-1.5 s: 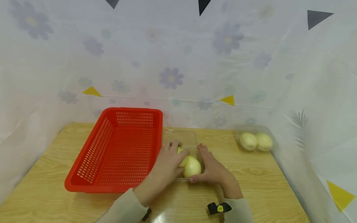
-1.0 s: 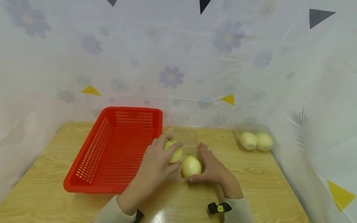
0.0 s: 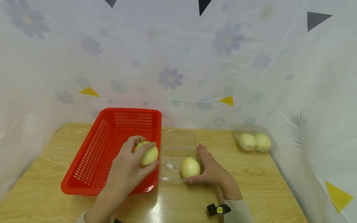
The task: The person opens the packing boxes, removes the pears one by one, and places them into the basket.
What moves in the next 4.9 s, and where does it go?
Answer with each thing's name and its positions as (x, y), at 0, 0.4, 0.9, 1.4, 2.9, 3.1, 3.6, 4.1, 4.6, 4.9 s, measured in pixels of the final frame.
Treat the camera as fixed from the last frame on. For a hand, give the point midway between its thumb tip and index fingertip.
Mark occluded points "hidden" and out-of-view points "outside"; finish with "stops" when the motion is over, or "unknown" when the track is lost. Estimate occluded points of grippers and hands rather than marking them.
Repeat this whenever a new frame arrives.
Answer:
yellow pear: (146, 154) (140, 157) (138, 162) (139, 165) (140, 173) (140, 174) stops
left hand: (158, 155) (152, 158) (149, 163) (150, 165) (150, 172) (150, 173) (149, 171) (150, 169) (158, 169) (179, 170)

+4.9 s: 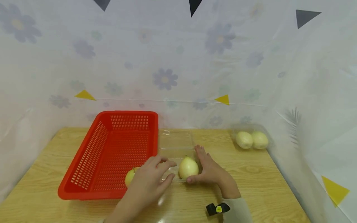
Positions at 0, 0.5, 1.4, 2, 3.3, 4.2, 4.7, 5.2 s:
yellow pear: (189, 168) (189, 168) (189, 168) (190, 167) (189, 165) (188, 159) (180, 158) (170, 157)
left hand: (176, 170) (196, 173) (195, 165) (198, 163) (197, 162) (199, 158) (192, 159) (182, 158)

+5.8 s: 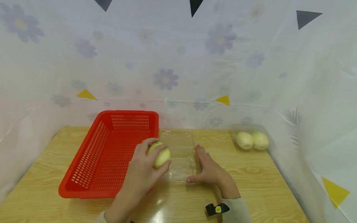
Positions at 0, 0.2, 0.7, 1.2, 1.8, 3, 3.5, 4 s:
yellow pear: (159, 155) (154, 155) (141, 156) (124, 158) (115, 164) (115, 173) (115, 176) (114, 176)
left hand: (170, 155) (165, 155) (151, 155) (135, 156) (126, 161) (125, 169) (126, 173) (125, 169)

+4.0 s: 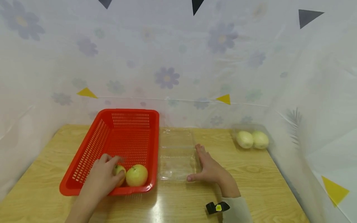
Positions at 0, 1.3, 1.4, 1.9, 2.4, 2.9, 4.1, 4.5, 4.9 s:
left hand: (126, 168) (125, 169) (125, 169) (126, 167) (165, 157) (232, 167) (252, 148) stops
right hand: (194, 160) (191, 159) (190, 159) (189, 155) (199, 146) (230, 153) (262, 142) (260, 140) (259, 141)

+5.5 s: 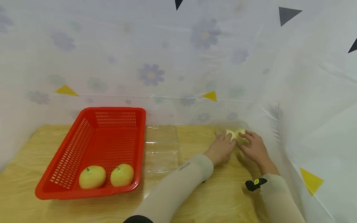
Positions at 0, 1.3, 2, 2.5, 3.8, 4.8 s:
closed clear plastic box with two pears: (233, 134) (219, 143) (208, 149) (202, 153) stops
left hand: (235, 149) (220, 159) (210, 165) (203, 169) (211, 175) (225, 172)
right hand: (242, 140) (227, 150) (216, 157) (211, 161) (214, 162) (217, 161)

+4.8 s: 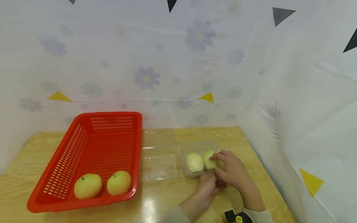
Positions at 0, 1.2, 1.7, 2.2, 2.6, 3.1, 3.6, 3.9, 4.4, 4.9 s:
right hand: (216, 163) (223, 150) (222, 155) stops

